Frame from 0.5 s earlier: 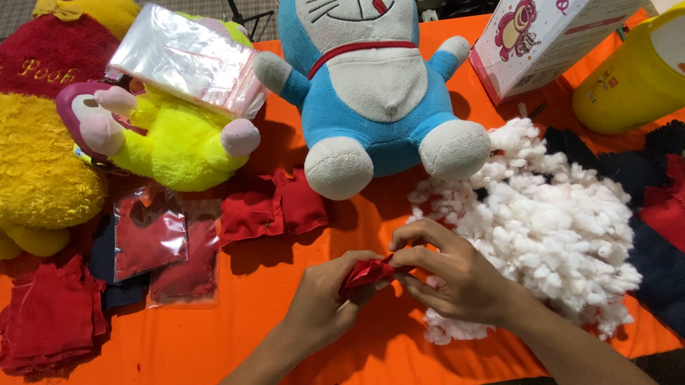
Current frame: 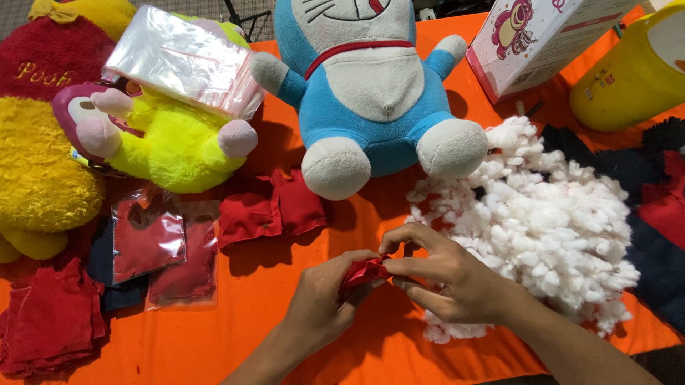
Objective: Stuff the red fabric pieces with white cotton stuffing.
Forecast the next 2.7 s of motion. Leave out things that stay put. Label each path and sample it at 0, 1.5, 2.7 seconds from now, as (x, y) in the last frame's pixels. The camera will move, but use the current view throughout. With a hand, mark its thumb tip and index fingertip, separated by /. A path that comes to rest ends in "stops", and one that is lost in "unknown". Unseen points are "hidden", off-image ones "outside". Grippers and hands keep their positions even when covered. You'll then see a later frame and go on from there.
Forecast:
small red fabric pouch: (365, 273) (367, 271) (362, 256)
left hand: (378, 280)/(379, 261) (386, 282)/(382, 266) (371, 262)/(375, 245)
right hand: (395, 281)/(380, 275) (398, 279)/(388, 270) (409, 260)/(385, 244)

